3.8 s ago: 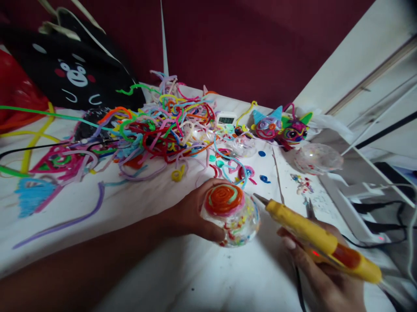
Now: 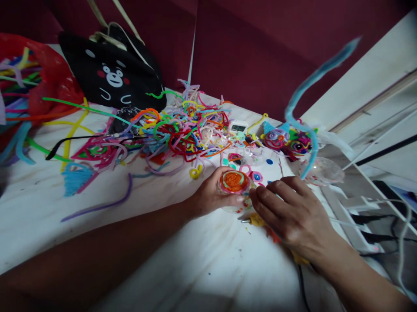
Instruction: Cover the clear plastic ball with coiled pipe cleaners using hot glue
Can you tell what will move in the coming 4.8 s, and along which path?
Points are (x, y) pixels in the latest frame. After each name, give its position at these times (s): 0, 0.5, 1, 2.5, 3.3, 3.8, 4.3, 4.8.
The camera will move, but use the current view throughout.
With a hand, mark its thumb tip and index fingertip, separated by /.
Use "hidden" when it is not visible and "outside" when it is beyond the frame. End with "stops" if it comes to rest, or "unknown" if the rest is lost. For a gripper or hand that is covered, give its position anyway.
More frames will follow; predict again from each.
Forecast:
clear plastic ball with orange coil: (235, 189) (232, 189) (235, 192) (261, 254) (266, 249) (266, 212) stops
light blue pipe cleaner: (290, 117) (279, 121) (281, 145) (339, 221) (358, 275) (297, 247) (285, 235) (284, 239)
left hand: (244, 201)/(236, 174) (241, 201)/(235, 174) (240, 204)/(236, 175) (252, 275)/(271, 210) (249, 283)/(275, 217) (255, 230)/(260, 182) (253, 222)/(258, 184) (250, 222)/(256, 189)
right hand: (256, 200)/(254, 203) (252, 204)/(248, 202) (262, 194)/(257, 194) (287, 267)/(290, 255) (307, 276)/(291, 215) (295, 234)/(289, 198) (286, 232)/(286, 200) (287, 233)/(286, 201)

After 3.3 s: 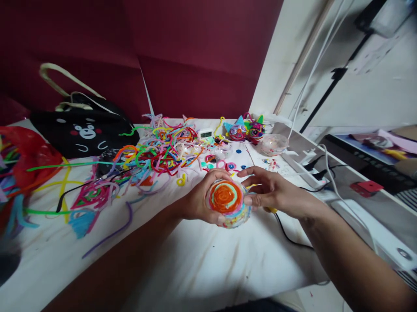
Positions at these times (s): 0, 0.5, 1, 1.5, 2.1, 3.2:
clear plastic ball with orange coil: (228, 203) (227, 183) (228, 184) (228, 186) (227, 190) (211, 178)
light blue pipe cleaner: (250, 186) (237, 192) (233, 190) (234, 194) (247, 176) (243, 163)
left hand: (224, 226)/(230, 183) (221, 196)/(220, 167) (220, 193)/(220, 169) (220, 194)/(220, 173) (219, 201)/(221, 171) (206, 178)/(209, 165)
right hand: (243, 202)/(240, 179) (239, 187)/(241, 170) (239, 189)/(242, 172) (240, 190)/(243, 173) (240, 192)/(241, 176) (261, 170)/(261, 165)

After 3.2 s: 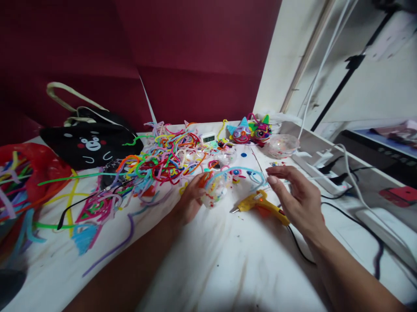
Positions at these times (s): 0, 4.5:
light blue pipe cleaner: (248, 171) (241, 178)

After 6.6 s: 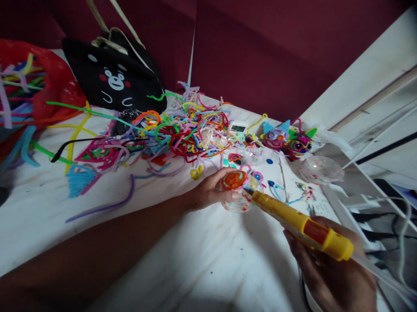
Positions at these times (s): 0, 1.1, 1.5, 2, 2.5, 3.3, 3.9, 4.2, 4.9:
yellow hot glue gun: (304, 227) (308, 227) (309, 227) (312, 224) (309, 229) (308, 231) (314, 224) (314, 225) (310, 229)

